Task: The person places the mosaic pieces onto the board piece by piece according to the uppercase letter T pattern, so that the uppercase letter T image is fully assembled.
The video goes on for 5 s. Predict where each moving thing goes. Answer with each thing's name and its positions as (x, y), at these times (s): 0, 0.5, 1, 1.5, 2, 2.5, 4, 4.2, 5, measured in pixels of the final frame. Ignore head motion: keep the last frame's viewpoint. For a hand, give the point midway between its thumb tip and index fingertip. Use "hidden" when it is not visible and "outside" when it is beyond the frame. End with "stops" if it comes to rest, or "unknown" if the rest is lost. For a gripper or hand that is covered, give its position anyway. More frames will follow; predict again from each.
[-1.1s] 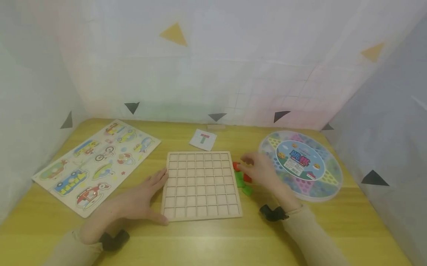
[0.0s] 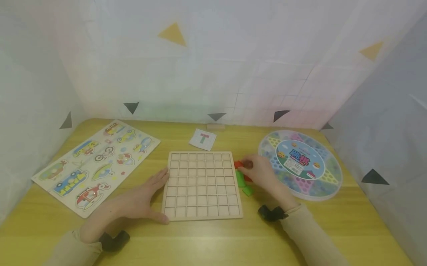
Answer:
red square tile: (238, 164) (239, 163) (239, 162) (234, 160) (220, 159) (208, 158) (192, 162) stops
right hand: (243, 165) (245, 164) (245, 163) (239, 162) (226, 160) (214, 159) (198, 162) stops

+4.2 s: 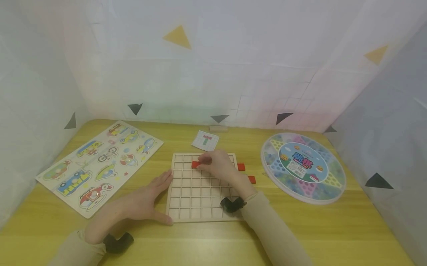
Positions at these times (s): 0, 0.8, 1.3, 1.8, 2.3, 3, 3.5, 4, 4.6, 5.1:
right hand: (201, 164) (201, 165) (202, 165) (202, 165) (217, 155) (246, 159) (252, 169) (253, 178) stops

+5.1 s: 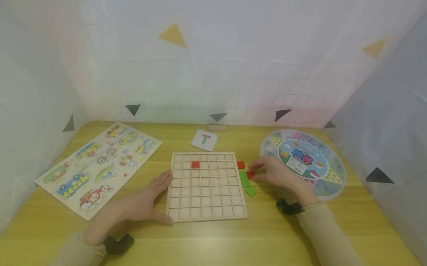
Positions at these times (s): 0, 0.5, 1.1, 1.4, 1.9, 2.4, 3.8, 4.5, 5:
red square tile: (251, 175) (251, 174) (251, 174) (251, 174) (250, 172) (248, 172) (212, 163) (201, 163) (200, 162)
right hand: (254, 174) (254, 174) (254, 173) (255, 174) (255, 172) (253, 172) (216, 162) (207, 163) (205, 162)

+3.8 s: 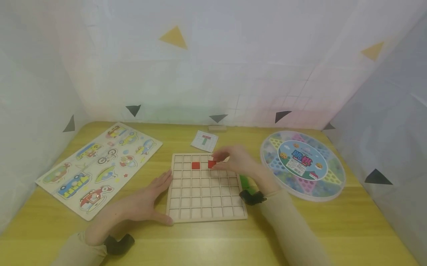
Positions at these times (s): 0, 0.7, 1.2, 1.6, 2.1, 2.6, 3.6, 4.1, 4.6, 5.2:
red square tile: (212, 164) (202, 164) (201, 162) (202, 164) stops
right hand: (217, 163) (207, 164) (205, 163) (207, 163) (209, 164) (209, 164) (209, 163) (210, 159) (226, 153) (245, 158)

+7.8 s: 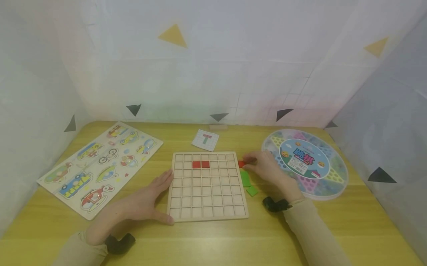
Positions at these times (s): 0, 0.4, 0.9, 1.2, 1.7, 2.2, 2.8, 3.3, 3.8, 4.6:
red square tile: (242, 164) (242, 164) (242, 161) (243, 159) (239, 160) (223, 158) (211, 159) (207, 162) (211, 161) (213, 163)
right hand: (246, 163) (246, 163) (248, 160) (248, 158) (245, 160) (229, 156) (216, 159) (212, 161) (216, 161) (219, 163)

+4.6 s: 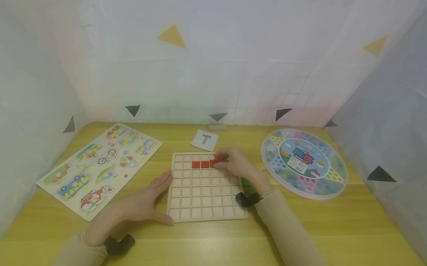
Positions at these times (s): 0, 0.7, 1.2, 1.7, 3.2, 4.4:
right hand: (218, 163) (218, 163) (219, 164) (219, 163) (256, 174) (256, 188)

